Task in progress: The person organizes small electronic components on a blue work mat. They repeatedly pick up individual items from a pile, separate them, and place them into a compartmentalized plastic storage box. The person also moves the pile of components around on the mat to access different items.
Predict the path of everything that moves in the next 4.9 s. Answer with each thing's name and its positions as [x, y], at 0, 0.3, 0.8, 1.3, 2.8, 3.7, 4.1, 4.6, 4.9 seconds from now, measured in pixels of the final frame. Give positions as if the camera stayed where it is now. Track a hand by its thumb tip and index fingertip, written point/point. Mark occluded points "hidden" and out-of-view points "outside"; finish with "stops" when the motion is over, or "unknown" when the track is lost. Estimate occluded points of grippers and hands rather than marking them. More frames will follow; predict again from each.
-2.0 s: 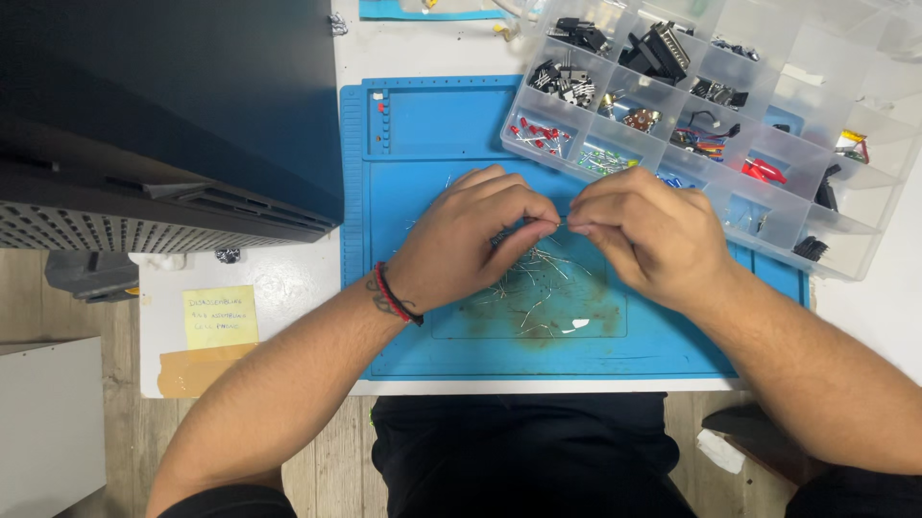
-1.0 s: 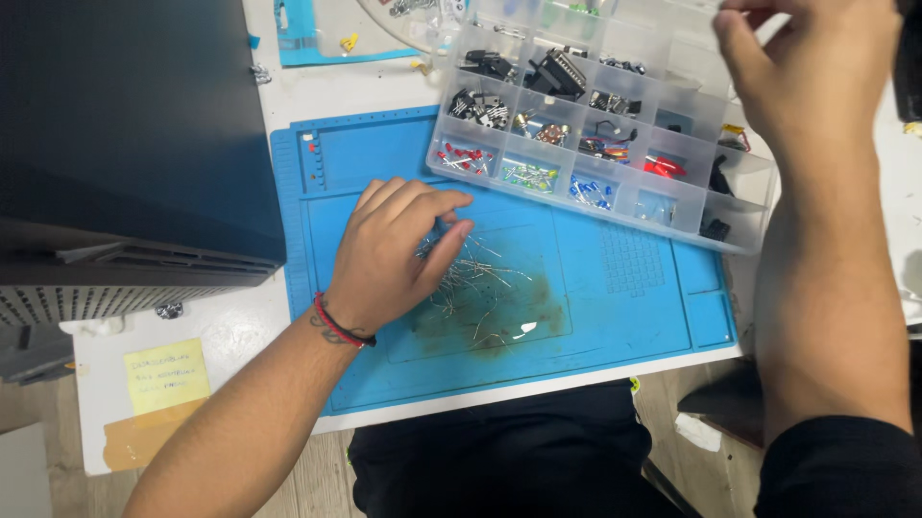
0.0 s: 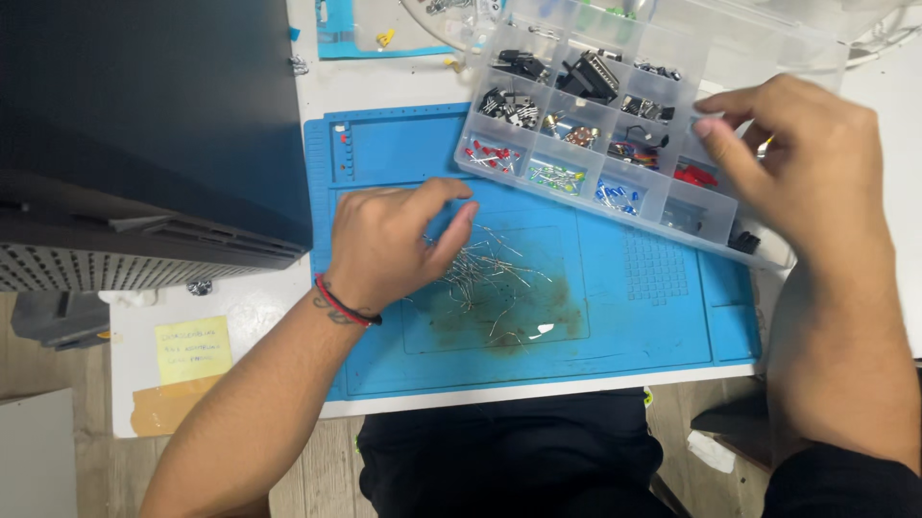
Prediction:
pile of wire-lead components: [477, 268] [477, 268] [440, 268] [446, 272] [458, 250] stops
small wire-lead resistor: hidden hidden hidden [468, 250] [537, 288] [512, 229] [509, 233] [503, 215] [506, 213]
left hand: [468, 207]/[462, 196] [436, 208]/[439, 201] [427, 256]/[446, 236] [437, 253]/[446, 247] [451, 353]/[443, 302] [505, 232]/[508, 225] [507, 236]/[511, 224] [498, 217]/[497, 213] [502, 226]/[497, 206]
right hand: [704, 123]/[704, 112] [560, 243]/[567, 226] [474, 263]/[471, 250] [481, 250]/[482, 245] [555, 300]/[554, 293] [519, 222]/[522, 235] [513, 230]/[517, 239] [509, 219]/[509, 212] [516, 213]/[518, 210]

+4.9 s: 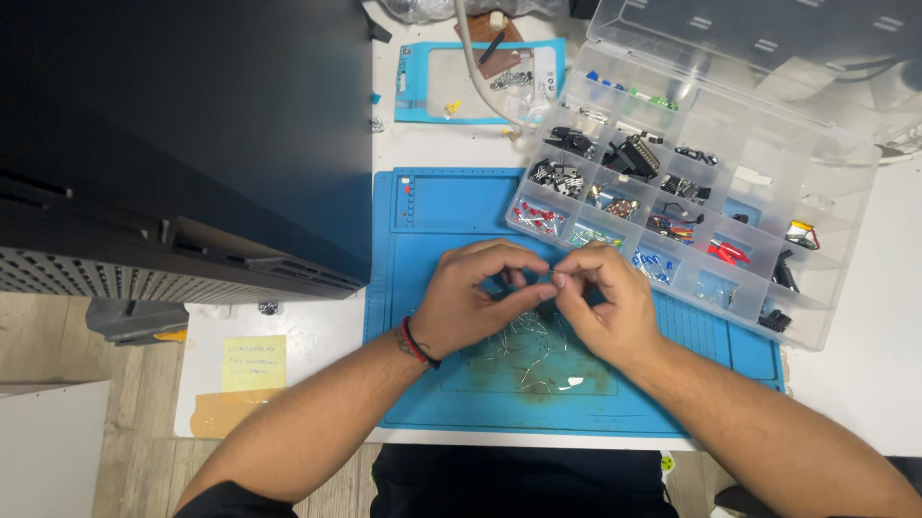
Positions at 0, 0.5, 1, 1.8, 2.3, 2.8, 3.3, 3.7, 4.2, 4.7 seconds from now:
left hand: [550, 287]/[547, 270] [539, 274]/[551, 272] [543, 277]/[546, 273] [541, 279]/[545, 272] [545, 287]/[553, 280] [542, 284]/[551, 276] [542, 284]/[548, 274] [487, 233]/[502, 229] [486, 237]/[505, 249] [512, 285]/[520, 282]
right hand: [561, 274]/[563, 272] [561, 275]/[561, 275] [560, 274]/[558, 273] [555, 278]/[559, 272] [559, 278]/[559, 278] [566, 276]/[567, 273] [573, 271]/[574, 276] [703, 164]/[704, 174] [775, 96]/[774, 105] [829, 104]/[847, 74]

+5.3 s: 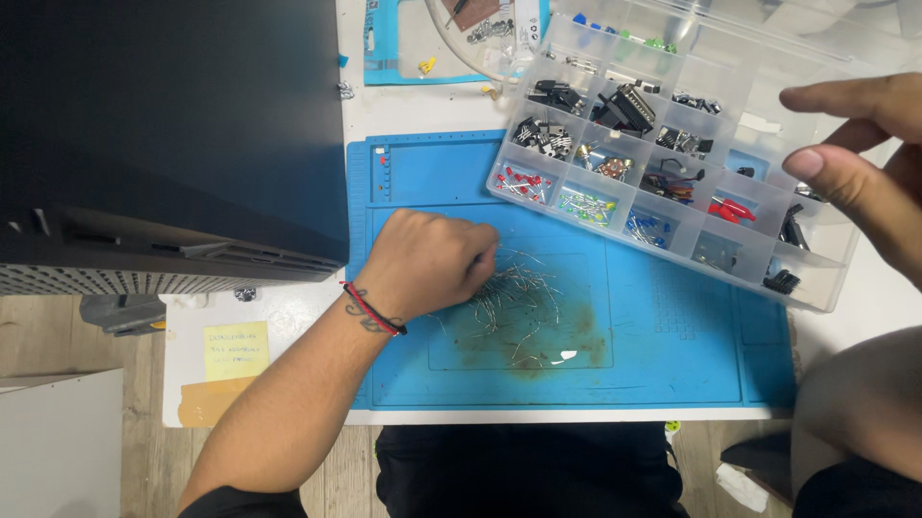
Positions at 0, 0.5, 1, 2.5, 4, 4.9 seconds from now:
left hand: [480, 247]/[466, 258] [495, 241]/[472, 262] [518, 253]/[524, 252] [513, 246]/[509, 247] [530, 257]/[530, 265] [535, 272]/[526, 281]
right hand: [781, 166]/[790, 101] [719, 212]/[706, 147] [611, 282]/[593, 236] [827, 8]/[851, 24] [600, 269]/[571, 223] [564, 259]/[560, 258]

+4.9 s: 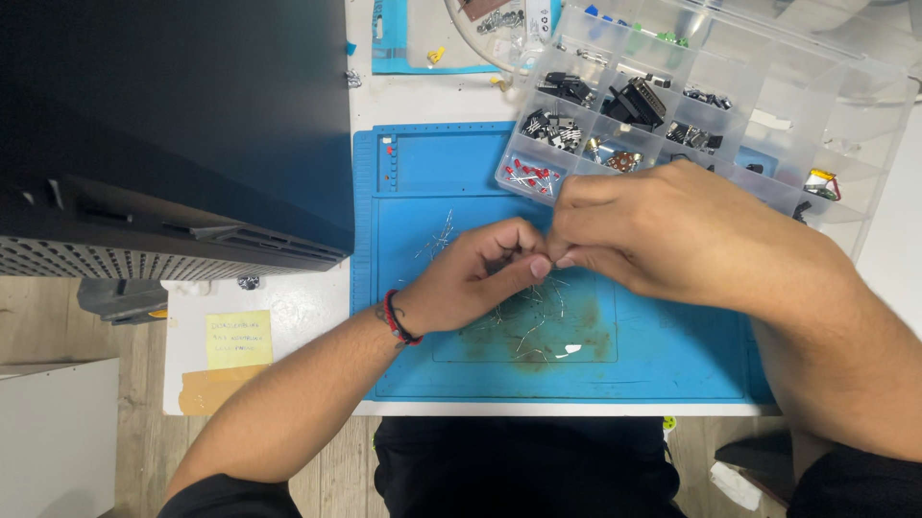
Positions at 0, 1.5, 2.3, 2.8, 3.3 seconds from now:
small wire-lead resistor: [552, 265] [548, 250] stops
left hand: [544, 264]/[534, 274] [537, 254]/[536, 249] [531, 246]/[527, 242] [537, 249]/[531, 245] [531, 252]/[535, 245]
right hand: [573, 252]/[569, 251] [566, 252]/[569, 240] [561, 266]/[560, 229] [558, 242]/[566, 231] [557, 243]/[568, 245]

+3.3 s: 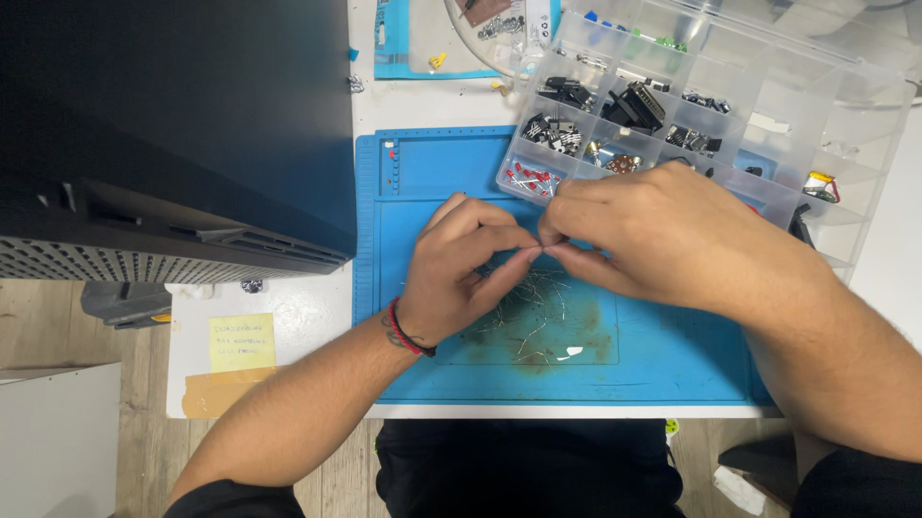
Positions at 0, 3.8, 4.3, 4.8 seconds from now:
pile of wire-lead components: [524, 292] [556, 306] stops
left hand: [532, 253]/[536, 245] [550, 345]/[515, 245] [542, 347]/[533, 344] [533, 355]/[540, 376]

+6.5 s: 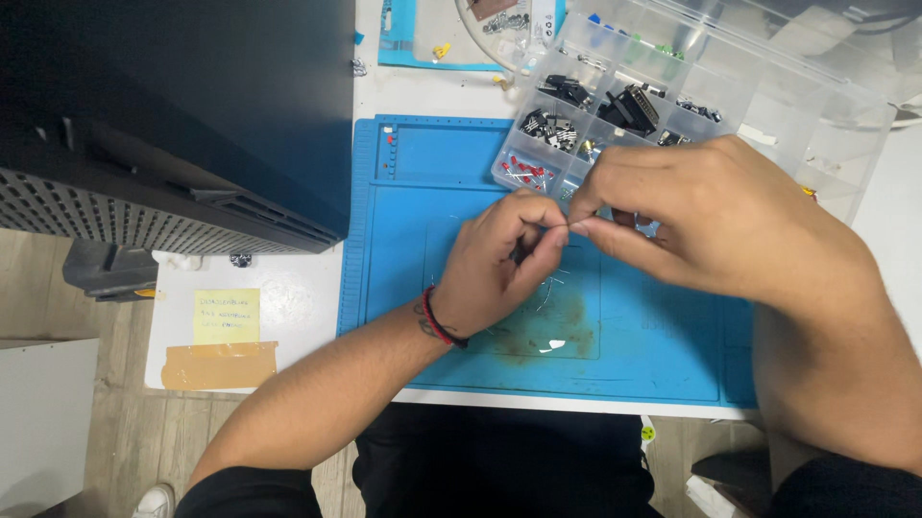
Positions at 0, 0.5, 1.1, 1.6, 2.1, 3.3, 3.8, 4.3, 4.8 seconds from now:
small wire-lead resistor: [569, 226] [573, 220] [572, 215] [568, 211] [570, 210] [567, 206] hidden hidden hidden
left hand: [561, 231]/[558, 236] [562, 228]/[564, 224] [566, 222]/[549, 212] [559, 219]/[556, 218] [561, 218]/[558, 215] [558, 216]/[559, 209] [554, 203]/[557, 193] [554, 196]/[553, 197] [530, 177]/[531, 170]
right hand: [586, 227]/[592, 226] [594, 217]/[595, 223] [584, 227]/[587, 207] [586, 210]/[591, 206] [588, 208]/[595, 202] [580, 209]/[595, 212] [622, 169]/[630, 164] [793, 58]/[807, 66] [787, 37]/[820, 47]

